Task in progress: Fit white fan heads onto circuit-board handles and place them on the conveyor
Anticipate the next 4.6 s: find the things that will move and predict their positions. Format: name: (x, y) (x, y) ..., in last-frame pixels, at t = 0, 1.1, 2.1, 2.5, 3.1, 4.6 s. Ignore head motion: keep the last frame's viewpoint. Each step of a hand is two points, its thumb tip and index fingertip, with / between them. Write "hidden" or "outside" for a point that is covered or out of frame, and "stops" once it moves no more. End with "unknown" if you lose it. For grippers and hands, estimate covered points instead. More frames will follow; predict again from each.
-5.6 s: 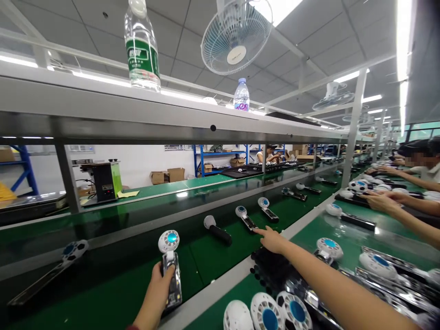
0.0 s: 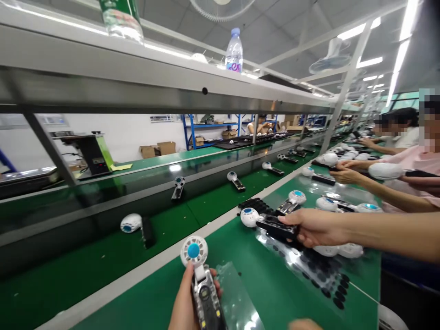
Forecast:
white fan with circuit-board handle: (201, 280) (223, 276) (224, 274) (221, 272) (228, 278) (187, 224)
left hand: (199, 259)/(214, 272) (215, 255)/(226, 264) (217, 258)/(221, 257) (215, 255)/(222, 258) (218, 259)/(223, 255) (191, 222)/(179, 221)
right hand: (294, 214)/(290, 223) (238, 285)/(236, 284) (237, 285)/(231, 289) (231, 277)/(226, 286) (234, 289)/(223, 260) (235, 195)/(234, 187)

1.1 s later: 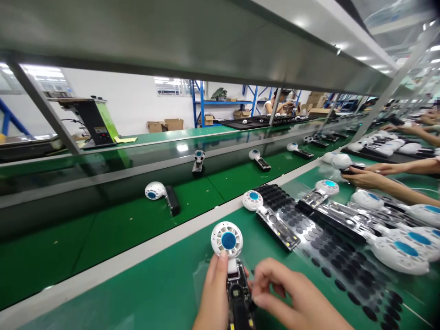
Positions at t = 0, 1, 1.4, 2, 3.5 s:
white fan with circuit-board handle: (233, 273) (235, 272) (232, 270) (241, 280) (191, 207)
left hand: (225, 248)/(236, 258) (226, 251)/(230, 247) (224, 247)/(231, 249) (229, 256)/(234, 248) (197, 206)/(183, 202)
right hand: (255, 292)/(253, 292) (251, 288)/(245, 295) (247, 284)/(239, 291) (249, 297)/(234, 255) (254, 178)/(252, 168)

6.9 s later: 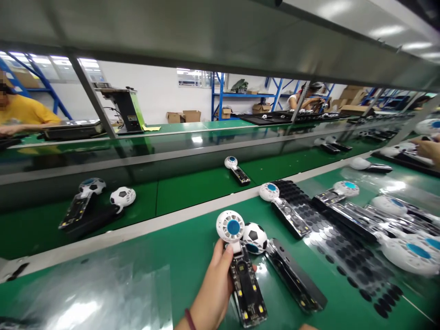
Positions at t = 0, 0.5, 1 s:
white fan with circuit-board handle: (241, 266) (237, 259) (234, 254)
left hand: (231, 243)/(228, 232) (225, 240)/(227, 230) (222, 241)/(225, 234)

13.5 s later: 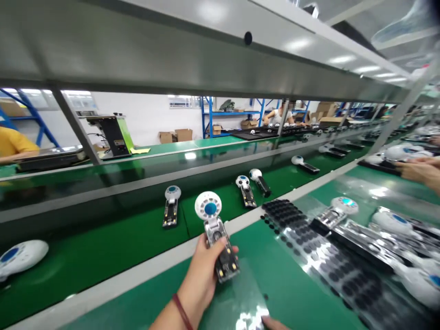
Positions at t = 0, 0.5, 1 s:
white fan with circuit-board handle: (217, 237) (244, 292) (247, 303)
left hand: (227, 234)/(222, 232) (232, 280)/(242, 288) (231, 283)/(244, 283)

